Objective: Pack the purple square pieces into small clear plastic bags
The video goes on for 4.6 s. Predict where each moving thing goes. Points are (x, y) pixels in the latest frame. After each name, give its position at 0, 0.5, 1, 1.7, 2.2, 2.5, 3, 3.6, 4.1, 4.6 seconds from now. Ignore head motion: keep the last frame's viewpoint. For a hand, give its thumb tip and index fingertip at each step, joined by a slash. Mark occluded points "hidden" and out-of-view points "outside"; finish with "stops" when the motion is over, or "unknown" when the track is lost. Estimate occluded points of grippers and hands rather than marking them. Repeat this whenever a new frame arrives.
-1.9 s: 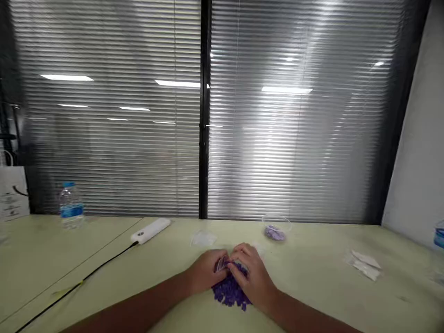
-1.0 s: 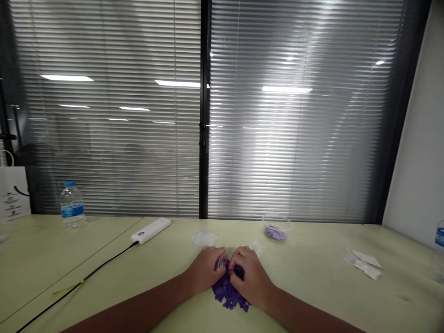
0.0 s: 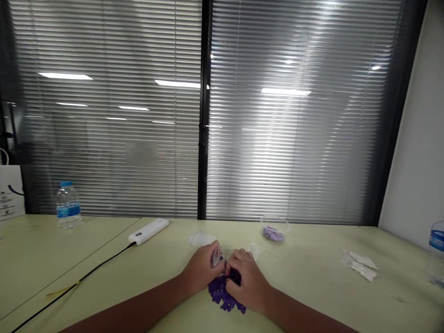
small clear plastic bag: (216, 257) (216, 257) (219, 269) (216, 254) (216, 253) (215, 253) (214, 253) (217, 270) stops
left hand: (221, 263)/(217, 260) (224, 263)/(217, 265) (231, 288)/(224, 274) (229, 256)/(222, 261) (230, 260)/(217, 257) (230, 258)/(218, 258) (228, 256)/(217, 259) (232, 284)/(222, 276) (229, 290)/(220, 280) (235, 292)/(220, 278)
right hand: (234, 282)/(229, 279) (232, 265)/(229, 270) (230, 263)/(224, 264) (232, 269)/(232, 277) (230, 285)/(227, 284) (232, 269)/(232, 274) (232, 259)/(232, 267) (228, 265)/(223, 266) (225, 272)/(220, 276) (233, 269)/(227, 273)

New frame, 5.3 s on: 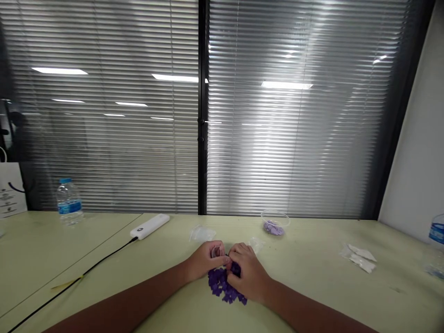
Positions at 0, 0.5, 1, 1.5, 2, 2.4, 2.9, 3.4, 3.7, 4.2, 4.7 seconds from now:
small clear plastic bag: (216, 252) (218, 257) (220, 263) (214, 246) (217, 252) (220, 260) (215, 248) (220, 264) (218, 255) (216, 250) (216, 254)
left hand: (233, 260)/(220, 260) (226, 271)/(221, 266) (229, 277)/(222, 268) (228, 253)/(219, 252) (228, 261)/(221, 260) (230, 269)/(223, 266) (229, 256)/(220, 256) (229, 272)/(229, 266) (232, 263)/(222, 262) (231, 258)/(220, 256) (227, 264)/(222, 262)
right hand: (234, 272)/(230, 272) (234, 253)/(234, 259) (232, 255)/(229, 263) (232, 274)/(229, 277) (229, 264)/(228, 270) (231, 255)/(226, 261) (233, 264)/(231, 269) (228, 256)/(224, 260) (233, 250)/(230, 260) (231, 268)/(228, 266) (236, 248)/(235, 254)

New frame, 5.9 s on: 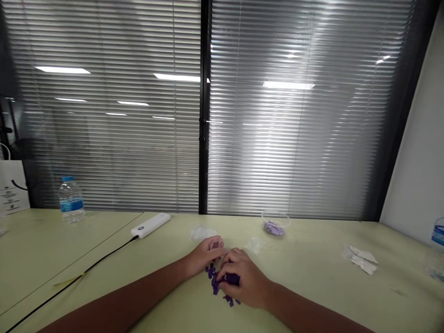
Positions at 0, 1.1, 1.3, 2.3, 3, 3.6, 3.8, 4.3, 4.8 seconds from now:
small clear plastic bag: (214, 245) (214, 243) (215, 246) (207, 252) stops
pile of purple square pieces: (225, 282) (229, 281) (229, 281) (229, 282) (225, 281) (227, 285) (230, 285) (230, 283) (235, 277)
left hand: (229, 250)/(222, 253) (226, 245)/(220, 248) (229, 257)/(220, 251) (217, 231)/(212, 244) (215, 230)/(210, 242) (217, 231)/(211, 243) stops
right hand: (221, 288)/(217, 283) (230, 256)/(230, 264) (230, 259)/(231, 267) (227, 259)/(222, 248) (214, 312)/(203, 268) (213, 318)/(206, 288) (213, 304)/(216, 295) (218, 292)/(218, 289) (216, 294)/(222, 294)

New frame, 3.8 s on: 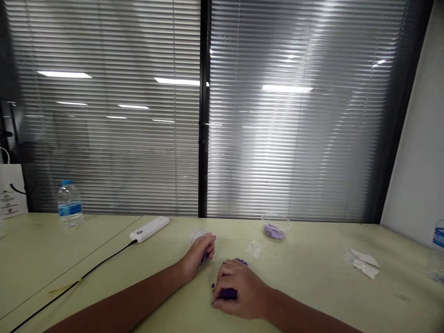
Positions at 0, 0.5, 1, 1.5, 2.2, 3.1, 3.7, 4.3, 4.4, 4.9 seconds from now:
small clear plastic bag: (205, 256) (205, 256) (205, 257) (205, 257) (205, 257) (205, 257) (206, 257) (213, 248) (214, 248) (215, 252)
pile of purple square pieces: (229, 291) (229, 289) (235, 283) (232, 290) stops
left hand: (217, 237)/(210, 249) (217, 236)/(210, 249) (218, 237)/(210, 250) (219, 238)/(211, 249) (219, 238)/(211, 250) (219, 239)/(211, 250) (219, 238)/(211, 249) (226, 253)/(218, 254) (227, 256)/(218, 255) (226, 261)/(220, 259)
right hand: (212, 311)/(215, 302) (218, 299)/(217, 295) (216, 301)/(221, 301) (223, 275)/(221, 268) (235, 241)/(230, 257) (241, 235)/(236, 250) (230, 264)/(225, 278) (230, 287)/(240, 286) (230, 288)/(239, 287) (229, 271)/(236, 276)

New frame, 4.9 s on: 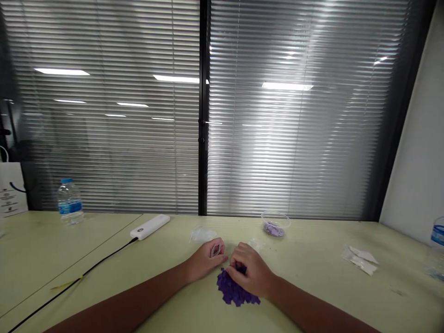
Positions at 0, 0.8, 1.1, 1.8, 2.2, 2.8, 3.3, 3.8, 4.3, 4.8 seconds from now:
left hand: (226, 258)/(220, 256) (233, 266)/(222, 265) (228, 247)/(219, 253) (229, 254)/(220, 254) (228, 257)/(221, 257) (231, 261)/(222, 260) (228, 247)/(220, 255) (228, 246)/(220, 257) (230, 250)/(222, 258) (231, 259)/(220, 260)
right hand: (229, 268)/(237, 273) (229, 262)/(230, 261) (226, 273)/(231, 274) (234, 289)/(230, 284) (236, 271)/(232, 270) (235, 259)/(231, 260) (234, 258)/(244, 268) (237, 278)/(236, 268) (237, 290)/(235, 276) (236, 273)/(237, 270)

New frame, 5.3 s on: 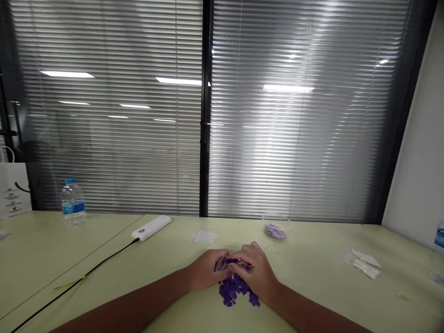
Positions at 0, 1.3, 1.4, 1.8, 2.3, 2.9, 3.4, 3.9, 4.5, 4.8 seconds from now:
small clear plastic bag: (221, 265) (221, 269) (221, 269) (221, 268) (221, 268) (211, 254) (211, 247) stops
pile of purple square pieces: (236, 290) (236, 290) (236, 290) (236, 290) (236, 290) (229, 291) (229, 289) (238, 283) (231, 288) (233, 276)
left hand: (235, 270)/(225, 271) (226, 278)/(230, 274) (226, 278)/(231, 273) (227, 277)/(227, 275) (227, 274)/(226, 272) (223, 237)/(217, 253) (227, 243)/(218, 256) stops
right hand: (231, 262)/(228, 262) (238, 270)/(229, 267) (237, 267)/(229, 264) (227, 268)/(233, 271) (240, 274)/(233, 278) (225, 282)/(219, 267) (217, 302)/(219, 293) (234, 248)/(232, 263) (216, 313)/(212, 288) (226, 279)/(225, 277)

